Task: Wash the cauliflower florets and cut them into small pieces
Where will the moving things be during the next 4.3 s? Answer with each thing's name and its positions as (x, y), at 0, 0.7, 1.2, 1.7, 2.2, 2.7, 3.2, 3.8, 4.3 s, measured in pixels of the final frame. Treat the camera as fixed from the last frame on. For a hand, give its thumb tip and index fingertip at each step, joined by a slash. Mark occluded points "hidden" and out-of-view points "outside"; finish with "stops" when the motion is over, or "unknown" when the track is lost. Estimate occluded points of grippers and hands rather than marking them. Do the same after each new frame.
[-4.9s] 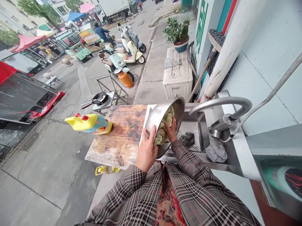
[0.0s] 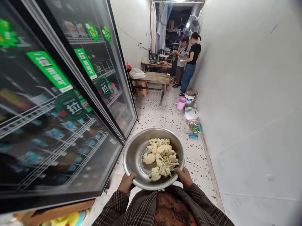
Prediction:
steel basin of cauliflower: (154, 159) (160, 94) (163, 78) (164, 73) (156, 72) (154, 68) stops
left hand: (138, 176)/(136, 173) (156, 97)/(154, 97) (159, 80)/(158, 80) (163, 73)/(161, 74) (159, 72)/(157, 72) (164, 70)/(164, 72) (164, 71)/(163, 72) (161, 71)/(161, 73) (159, 68)/(160, 70)
right hand: (175, 169)/(175, 169) (171, 92)/(171, 94) (170, 77)/(170, 79) (170, 70)/(170, 72) (167, 67)/(167, 69) (168, 65)/(168, 67) (164, 63)/(164, 65) (156, 66)/(155, 69) (153, 68)/(153, 69)

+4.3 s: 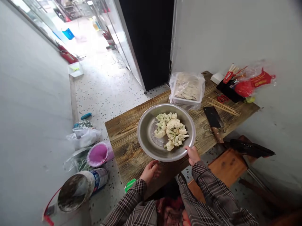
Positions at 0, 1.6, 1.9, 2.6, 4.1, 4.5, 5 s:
steel basin of cauliflower: (167, 132) (175, 131) (181, 135) (191, 139) (195, 141) (195, 142) (197, 146)
cauliflower floret: hidden (166, 125) (166, 125) (166, 125) (170, 122) (173, 122) (177, 122)
left hand: (160, 165)/(159, 163) (158, 143)/(146, 139) (162, 147)/(155, 140) (177, 158)/(171, 152) (187, 134)/(188, 132) (192, 137)/(192, 134) (193, 138)/(192, 132)
right hand: (184, 147)/(185, 147) (194, 122)/(194, 117) (200, 127)/(197, 120) unknown

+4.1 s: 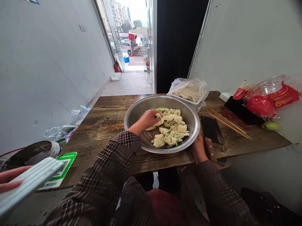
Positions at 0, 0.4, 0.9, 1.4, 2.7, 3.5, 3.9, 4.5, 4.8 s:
cauliflower floret: (157, 119) (159, 118) (164, 119) (165, 119) (168, 122) (169, 119) (171, 118) (164, 113) (169, 119)
left hand: (160, 120)/(162, 119) (161, 121)/(163, 117) (162, 121)/(165, 114) (163, 121)/(165, 108) (163, 121)/(164, 125) (165, 119)/(165, 123) (167, 117)/(167, 122) (164, 113)/(164, 117) (165, 119)/(164, 123)
right hand: (190, 132)/(189, 127) (189, 133)/(189, 128) (206, 127)/(206, 122) (161, 120)/(159, 114) (166, 121)/(163, 117) (168, 118)/(168, 117) (170, 116)/(170, 116) (174, 114)/(172, 114) (167, 120)/(164, 112)

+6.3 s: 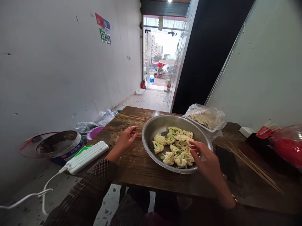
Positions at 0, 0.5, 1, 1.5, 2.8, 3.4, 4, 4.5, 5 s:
white power bank: (88, 157) (88, 157) (95, 156) (95, 155) (84, 154) (92, 158) (101, 159) stops
white charging cable: (46, 188) (46, 188) (46, 188) (46, 188) (46, 188) (46, 188) (46, 188) (46, 188) outside
left hand: (138, 134)/(138, 129) (92, 149)/(93, 145) (88, 173)/(87, 154) (91, 168)/(88, 150) (76, 152)/(83, 153) (83, 156)/(90, 157) (86, 154)/(91, 157) (54, 176)/(60, 175) (77, 190)/(79, 184)
right hand: (192, 151)/(189, 144) (171, 189)/(168, 182) (174, 183)/(173, 177) (173, 182)/(172, 178) (174, 184)/(173, 178) (173, 184)/(174, 179) (172, 184)/(173, 180) (173, 182)/(174, 180) (133, 173)/(133, 163)

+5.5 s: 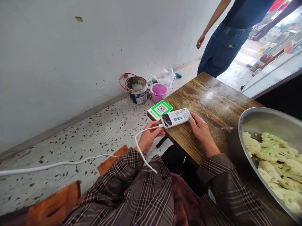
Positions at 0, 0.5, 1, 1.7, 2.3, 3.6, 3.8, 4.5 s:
white power bank: (176, 118) (173, 121) (174, 123) (175, 126) (176, 125) (177, 126) (175, 126) (175, 127)
white charging cable: (137, 138) (131, 122) (133, 118) (133, 124) (139, 121) (139, 132) (139, 121) (142, 118)
left hand: (163, 129)/(159, 124) (155, 120)/(154, 119) (156, 118)/(154, 118) (157, 123)/(155, 120) (158, 123)/(157, 122) (158, 126)/(156, 120) (157, 120)/(154, 117) (155, 117)/(152, 116)
right hand: (190, 118)/(189, 113) (188, 131)/(188, 126) (179, 134)/(185, 116) (181, 136)/(188, 119) (182, 136)/(187, 119) (184, 134)/(189, 117) (180, 138)/(188, 117) (182, 144)/(188, 119)

